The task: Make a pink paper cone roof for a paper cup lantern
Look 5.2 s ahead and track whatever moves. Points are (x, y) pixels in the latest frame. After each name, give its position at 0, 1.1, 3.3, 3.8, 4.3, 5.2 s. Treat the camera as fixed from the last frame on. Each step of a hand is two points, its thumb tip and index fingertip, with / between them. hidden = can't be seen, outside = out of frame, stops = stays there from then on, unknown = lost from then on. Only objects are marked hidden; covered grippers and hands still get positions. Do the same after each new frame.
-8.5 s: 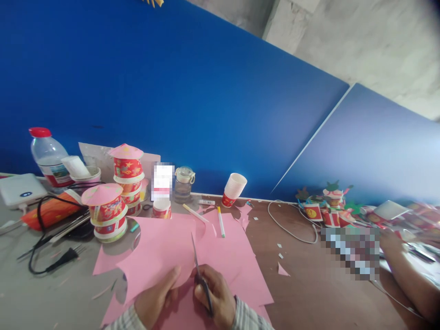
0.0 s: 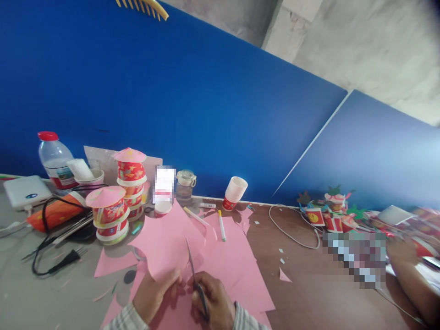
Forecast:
left hand: (177, 270)/(176, 279) (176, 269)/(170, 273) (178, 280)/(173, 293) (176, 279)/(171, 293) (176, 277)/(171, 292) (170, 277)/(166, 291)

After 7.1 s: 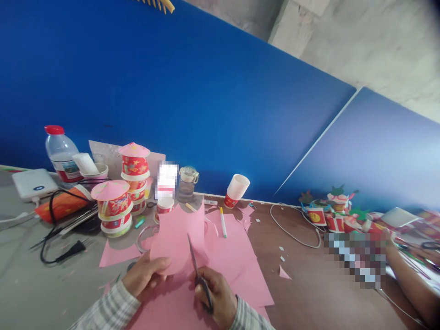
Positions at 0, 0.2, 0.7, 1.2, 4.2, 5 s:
right hand: (193, 286)/(191, 285) (194, 286)/(191, 284) (203, 289)/(191, 283) (202, 290)/(190, 285) (198, 285)/(188, 282) (199, 284)/(189, 280)

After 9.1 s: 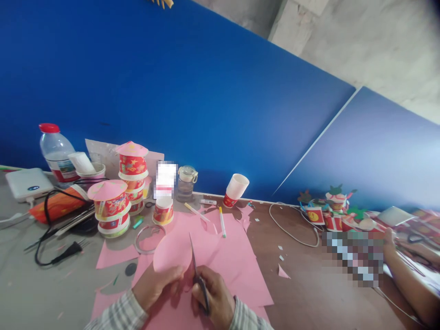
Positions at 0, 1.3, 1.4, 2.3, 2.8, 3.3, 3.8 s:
pink paper piece: (173, 251) (170, 250) (171, 249) (169, 246) (167, 243) (173, 248) (175, 251)
left hand: (183, 267)/(177, 285) (176, 265)/(169, 278) (174, 264)/(168, 275) (173, 258)/(164, 268) (169, 253)/(159, 265) (175, 260)/(167, 268) (176, 264)/(170, 275)

